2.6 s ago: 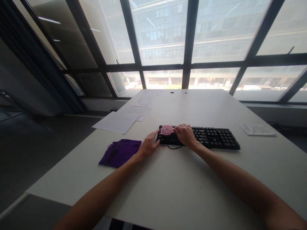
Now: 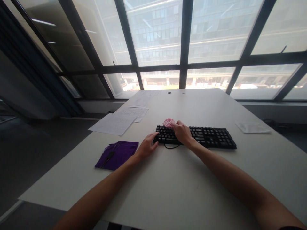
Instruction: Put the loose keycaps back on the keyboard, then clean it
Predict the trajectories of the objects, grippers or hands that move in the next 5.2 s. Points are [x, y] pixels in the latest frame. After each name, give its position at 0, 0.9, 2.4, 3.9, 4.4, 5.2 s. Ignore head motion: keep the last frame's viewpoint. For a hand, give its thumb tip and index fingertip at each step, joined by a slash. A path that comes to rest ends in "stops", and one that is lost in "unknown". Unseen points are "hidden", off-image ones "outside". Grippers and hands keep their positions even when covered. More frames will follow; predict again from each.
pink cleaning brush with round spiral head: [169, 123] [168, 124] [166, 134] [172, 128] [169, 129] [168, 130]
right hand: [173, 126]/[171, 126] [173, 128]/[170, 126] [165, 138]/[162, 129] [169, 130]/[169, 124] [166, 132]/[166, 127] [165, 134]/[165, 128]

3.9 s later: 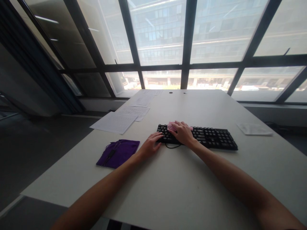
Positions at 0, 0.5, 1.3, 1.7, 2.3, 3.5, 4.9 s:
pink cleaning brush with round spiral head: [173, 128] [170, 129] [169, 130] [172, 128] [172, 128] [167, 131] [167, 131]
right hand: [170, 130]/[170, 124] [167, 132]/[167, 126] [166, 134]/[166, 128] [169, 130]/[170, 125] [170, 130]/[171, 125] [165, 136]/[164, 130] [166, 135]/[165, 129]

